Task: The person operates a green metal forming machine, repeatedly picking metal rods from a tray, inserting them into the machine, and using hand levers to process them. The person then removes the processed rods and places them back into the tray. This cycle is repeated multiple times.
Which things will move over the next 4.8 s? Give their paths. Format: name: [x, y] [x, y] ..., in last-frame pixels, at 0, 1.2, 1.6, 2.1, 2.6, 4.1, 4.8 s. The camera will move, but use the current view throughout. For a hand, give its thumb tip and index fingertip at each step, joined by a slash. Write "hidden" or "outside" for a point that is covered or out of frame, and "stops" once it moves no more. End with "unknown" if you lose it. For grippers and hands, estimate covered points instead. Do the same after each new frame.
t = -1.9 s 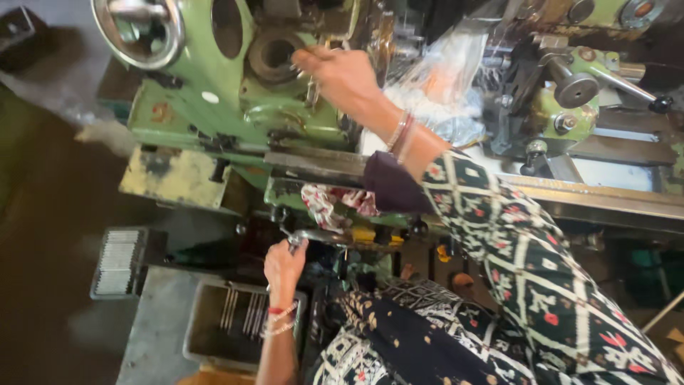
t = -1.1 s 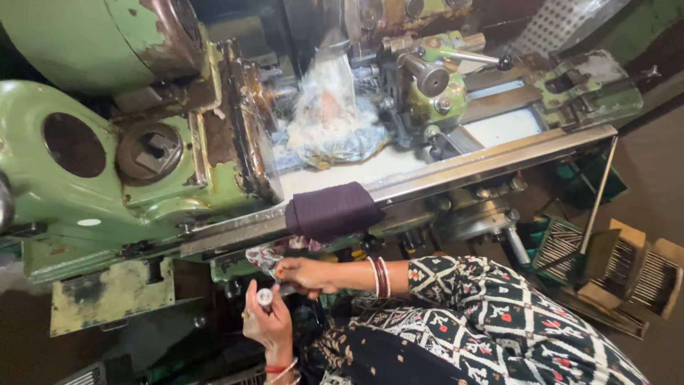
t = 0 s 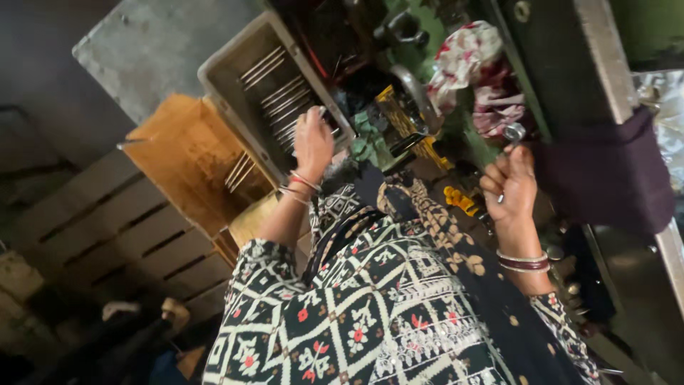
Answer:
steel rod: hidden [188, 145] [367, 85] [440, 157] [524, 197] outside outside
small metal key wrench: [506, 171] [457, 140] [390, 106] [480, 144] hidden hidden hidden
metal ring collar: [514, 133] [455, 118] [384, 91] [491, 142] [490, 176] outside outside
left hand: [326, 125]/[327, 116] [207, 144]/[202, 147] [355, 89]/[367, 68] [463, 125]/[475, 121] [502, 181]/[488, 170] outside outside
right hand: [520, 148]/[511, 154] [464, 137]/[459, 144] [411, 115]/[406, 118] [475, 154]/[484, 152] [474, 165]/[452, 182] outside outside

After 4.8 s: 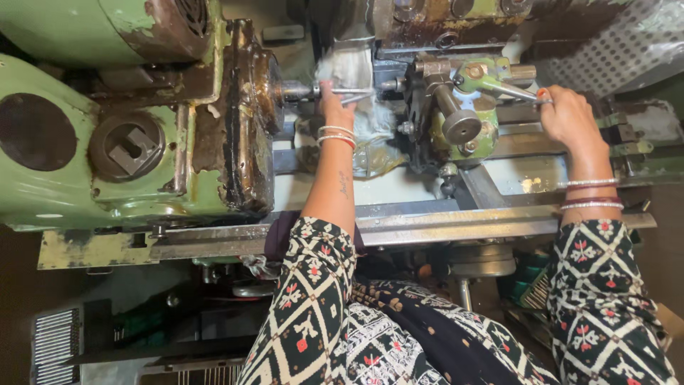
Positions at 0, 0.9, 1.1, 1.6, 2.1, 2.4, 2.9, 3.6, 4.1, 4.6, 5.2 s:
steel rod: [355, 99] hidden hidden [144, 273] [251, 298] [247, 306] hidden hidden hidden hidden hidden
steel rod: hidden hidden hidden hidden hidden hidden hidden hidden hidden [234, 325] [249, 326]
small metal key wrench: hidden hidden hidden hidden [275, 295] [268, 306] [299, 272] [336, 230] [313, 243] [289, 303] hidden
metal ring collar: hidden hidden hidden [96, 267] [255, 290] [251, 300] [246, 293] [324, 222] [300, 240] [258, 288] [258, 310]
left hand: [318, 76]/[329, 77] [375, 107]/[364, 106] [386, 104]/[382, 101] [122, 261]/[115, 255] [254, 296]/[236, 293] [252, 310]/[235, 304] [242, 306]/[242, 299] outside outside [240, 332]/[235, 326] [251, 318]/[238, 312]
right hand: [544, 93]/[543, 97] outside [542, 222]/[543, 222] [450, 255]/[457, 251] [272, 273]/[275, 284] [264, 286]/[268, 297] [265, 272]/[265, 273] [334, 225]/[337, 230] [312, 240]/[316, 246] [271, 287]/[275, 292] [271, 289]/[270, 294]

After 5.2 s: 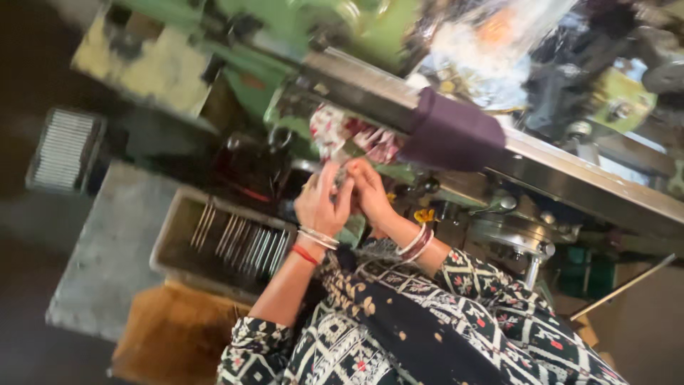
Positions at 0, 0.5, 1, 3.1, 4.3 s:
steel rod: outside outside outside outside [514, 14]
steel rod: [336, 184] [325, 186] [311, 162] [356, 125] [513, 36]
metal ring collar: [341, 176] [354, 192] [311, 161] [356, 125] outside
left hand: [341, 177]/[331, 165] [370, 176]/[355, 183] [330, 143]/[311, 161] [377, 93]/[359, 114] outside
right hand: [355, 166]/[348, 171] [356, 183]/[371, 210] [449, 192]/[444, 199] outside outside

